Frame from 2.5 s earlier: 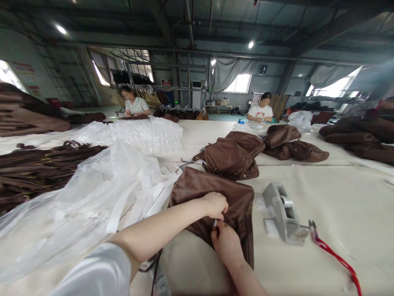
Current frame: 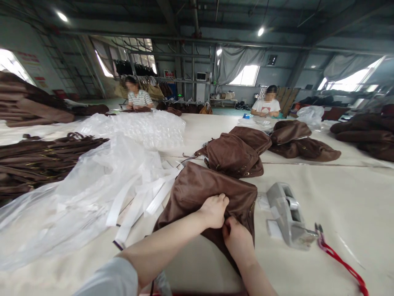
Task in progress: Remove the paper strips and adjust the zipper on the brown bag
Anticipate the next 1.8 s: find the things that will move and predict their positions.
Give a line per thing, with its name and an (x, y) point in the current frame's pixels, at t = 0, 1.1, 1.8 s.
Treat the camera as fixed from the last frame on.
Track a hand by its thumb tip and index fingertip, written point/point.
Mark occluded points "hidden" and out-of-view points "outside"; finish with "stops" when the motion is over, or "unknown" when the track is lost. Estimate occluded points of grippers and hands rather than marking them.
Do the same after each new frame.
left hand: (224, 213)/(226, 202) (201, 190)/(199, 176) (203, 191)/(201, 177)
right hand: (227, 225)/(226, 227) (222, 219)/(217, 219) (232, 217)/(227, 223)

